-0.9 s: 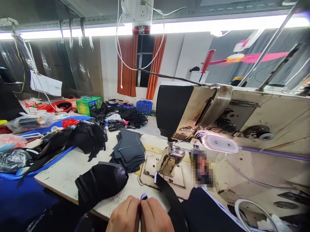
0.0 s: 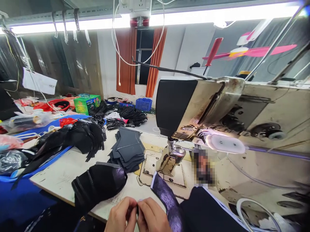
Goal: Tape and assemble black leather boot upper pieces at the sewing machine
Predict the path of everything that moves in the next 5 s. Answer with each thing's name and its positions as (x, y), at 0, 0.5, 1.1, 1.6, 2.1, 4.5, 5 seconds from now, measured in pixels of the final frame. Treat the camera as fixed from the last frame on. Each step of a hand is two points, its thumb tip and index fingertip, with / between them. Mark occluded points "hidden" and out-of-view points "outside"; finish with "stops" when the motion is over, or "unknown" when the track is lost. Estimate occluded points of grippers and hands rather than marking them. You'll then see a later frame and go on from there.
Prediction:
U-shaped black leather piece: (170, 206) (162, 209) (162, 207) (169, 217) (159, 222) (155, 202) (156, 192)
left hand: (134, 206)/(137, 212) (117, 201)/(117, 202) (154, 189)/(145, 176) (163, 207)/(159, 204) (160, 210)/(158, 201) (148, 198)/(149, 180) (99, 186)/(98, 162)
right hand: (141, 210)/(135, 211) (187, 194)/(188, 209) (166, 192)/(169, 190) (167, 189)/(167, 197) unknown

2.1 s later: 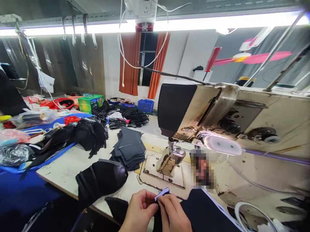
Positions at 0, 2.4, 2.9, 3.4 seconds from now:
U-shaped black leather piece: (158, 218) (155, 199) (157, 189) (158, 179)
black boot upper with straps: (101, 181) (101, 181) (105, 179) (110, 189)
left hand: (159, 207)/(158, 199) (149, 195)/(150, 178) (102, 181)/(101, 159) (97, 208)/(104, 178)

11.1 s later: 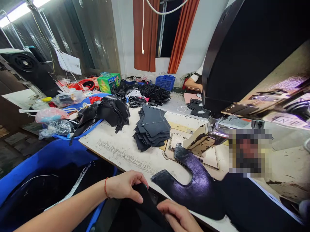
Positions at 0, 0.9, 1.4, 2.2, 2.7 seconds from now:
U-shaped black leather piece: (200, 185) (188, 198) (204, 189) (192, 201) (192, 195)
black boot upper with straps: (138, 214) (144, 228) (146, 225) (148, 218) (145, 215)
left hand: (144, 206)/(147, 188) (152, 214)/(158, 198) (152, 222)/(157, 203) (149, 212)/(153, 194) (149, 216)/(153, 195)
right hand: (162, 210)/(159, 213) (180, 185)/(176, 193) (192, 217)/(180, 217) (197, 188)/(192, 172) (201, 178)/(195, 171)

